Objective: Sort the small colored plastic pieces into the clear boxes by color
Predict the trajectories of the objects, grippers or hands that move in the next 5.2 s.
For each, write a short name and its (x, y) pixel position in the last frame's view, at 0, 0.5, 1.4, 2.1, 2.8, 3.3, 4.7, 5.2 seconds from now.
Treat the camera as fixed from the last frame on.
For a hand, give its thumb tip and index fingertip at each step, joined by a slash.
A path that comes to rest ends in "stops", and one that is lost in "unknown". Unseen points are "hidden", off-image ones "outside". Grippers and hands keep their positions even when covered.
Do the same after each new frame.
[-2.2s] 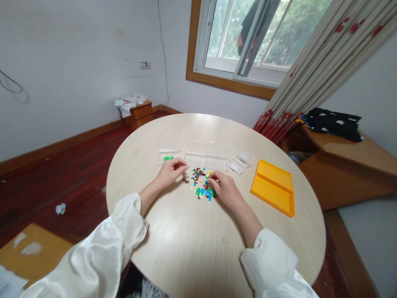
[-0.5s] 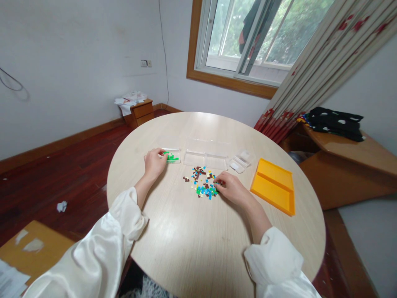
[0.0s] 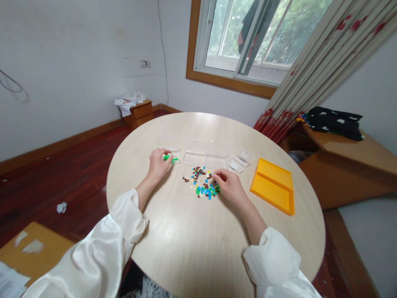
small green plastic piece: (212, 175) (202, 177) (169, 154) hidden hidden hidden hidden hidden
small green plastic piece: hidden hidden hidden (211, 188) (205, 178) (203, 177) (169, 154) hidden
left hand: (172, 157)/(172, 155) (201, 180)/(202, 177) (169, 153)/(168, 154) (175, 156)/(175, 155) (206, 183)/(204, 178) (204, 180)/(205, 179) (169, 153)/(170, 153) (172, 154)/(173, 156)
right hand: (212, 174)/(212, 180) (202, 175)/(203, 182) (212, 191)/(210, 191) (211, 189)/(210, 192) (205, 178)/(208, 177) (203, 178)/(206, 178) (202, 194)/(196, 192) (202, 194)/(199, 195)

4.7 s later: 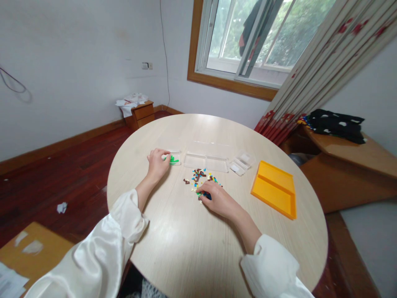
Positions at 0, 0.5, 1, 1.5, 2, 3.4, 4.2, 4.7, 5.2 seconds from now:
small green plastic piece: (198, 195) (198, 195) (198, 195) (197, 194) (198, 190) (173, 155) hidden hidden hidden
small green plastic piece: hidden hidden hidden hidden hidden hidden (203, 182) (194, 173) (170, 156)
left hand: (169, 155)/(171, 155) (172, 156)/(173, 158) (173, 156)/(174, 158) (174, 156)/(175, 159) (181, 160)/(181, 163) (173, 156)/(175, 156) (196, 179)/(197, 178) (193, 174)/(193, 175) (170, 159)/(170, 158)
right hand: (202, 196)/(196, 195) (203, 197)/(199, 198) (199, 197)/(197, 197) (199, 193)/(195, 195) (198, 193)/(198, 197) (201, 197)/(199, 199) (204, 184)/(201, 184) (204, 187)/(200, 188) (202, 195)/(201, 195)

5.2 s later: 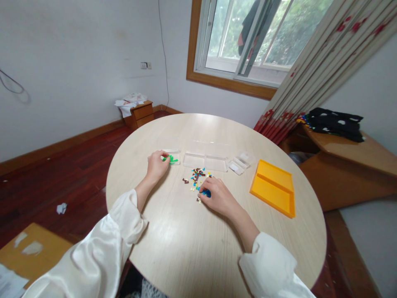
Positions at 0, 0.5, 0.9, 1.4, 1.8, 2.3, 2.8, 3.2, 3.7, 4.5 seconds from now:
small green plastic piece: hidden (200, 190) (200, 182) (198, 182) (178, 159) (171, 157) hidden hidden hidden hidden
small green plastic piece: hidden hidden hidden hidden hidden hidden (196, 189) (197, 187) (199, 180) hidden
left hand: (169, 158)/(169, 158) (169, 158)/(170, 157) (189, 170)/(188, 172) (199, 184)/(198, 186) (179, 161)/(179, 164) (170, 156)/(169, 162) (173, 156)/(172, 162) (177, 158)/(175, 164) (200, 184)/(200, 181) (182, 164)/(182, 165)
right hand: (201, 194)/(200, 194) (202, 190)/(200, 194) (203, 184)/(200, 186) (202, 184)/(198, 186) (198, 189)/(195, 189) (198, 191)/(196, 192) (198, 191)/(195, 190) (198, 188)/(196, 191) (200, 180)/(199, 184) (208, 183)/(205, 184)

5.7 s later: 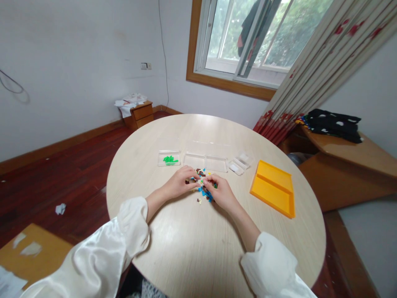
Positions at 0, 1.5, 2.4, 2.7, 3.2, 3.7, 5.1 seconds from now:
small green plastic piece: (202, 180) (168, 158) hidden hidden hidden hidden hidden
small green plastic piece: hidden hidden (216, 184) (214, 177) (200, 182) (194, 172) hidden
left hand: (201, 184)/(201, 182) (168, 158)/(168, 159) (177, 159)/(177, 161) (191, 171)/(190, 173) (203, 187)/(204, 184) (196, 176)/(193, 174) (166, 157)/(168, 155)
right hand: (204, 181)/(202, 185) (219, 188)/(215, 188) (218, 185)/(216, 186) (215, 179)/(212, 177) (202, 185)/(196, 183) (215, 181)/(210, 179) (224, 194)/(221, 194)

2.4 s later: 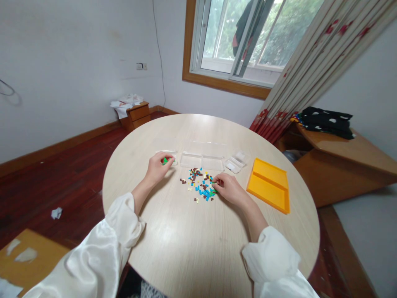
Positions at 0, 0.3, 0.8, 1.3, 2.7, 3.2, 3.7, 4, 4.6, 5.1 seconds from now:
small green plastic piece: (213, 182) (210, 175) (197, 181) (191, 172) hidden hidden hidden hidden hidden hidden
small green plastic piece: hidden hidden hidden hidden (217, 191) (215, 178) (200, 183) (191, 172) (164, 157) hidden
small green plastic piece: hidden hidden hidden hidden hidden hidden hidden hidden (212, 194) (211, 180)
left hand: (173, 159)/(174, 160) (187, 170)/(186, 172) (199, 185)/(200, 182) (192, 175)/(190, 173) (162, 157)/(164, 155) (182, 166)/(184, 167) (199, 184)/(201, 183) (189, 173)/(191, 174) (162, 158)/(164, 157) (177, 162)/(178, 162)
right hand: (215, 184)/(212, 184) (212, 177)/(208, 176) (198, 184)/(192, 182) (211, 179)/(207, 178) (221, 192)/(218, 193) (218, 179)/(215, 181) (202, 184)/(198, 184) (209, 184)/(206, 185) (215, 195)/(211, 197) (213, 182)/(209, 183)

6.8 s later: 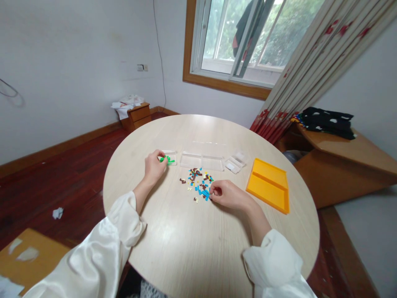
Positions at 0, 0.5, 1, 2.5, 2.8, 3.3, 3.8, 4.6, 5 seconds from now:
small green plastic piece: hidden (210, 195) (206, 181) (163, 156) hidden hidden hidden hidden hidden
small green plastic piece: hidden hidden hidden hidden (211, 188) (208, 176) (201, 181) (166, 156) hidden
left hand: (166, 159)/(166, 158) (165, 158)/(165, 157) (193, 174)/(193, 175) (162, 157)/(165, 155) (164, 155)/(166, 154) (194, 176)/(195, 174) (201, 183)/(203, 182) (165, 156)/(166, 155) (166, 156)/(166, 155)
right hand: (214, 196)/(212, 199) (215, 197)/(212, 199) (209, 183)/(206, 184) (216, 190)/(211, 192) (215, 189)/(212, 191) (211, 177)/(209, 179) (201, 181)/(203, 182) (218, 204)/(216, 204) (217, 197)/(217, 200)

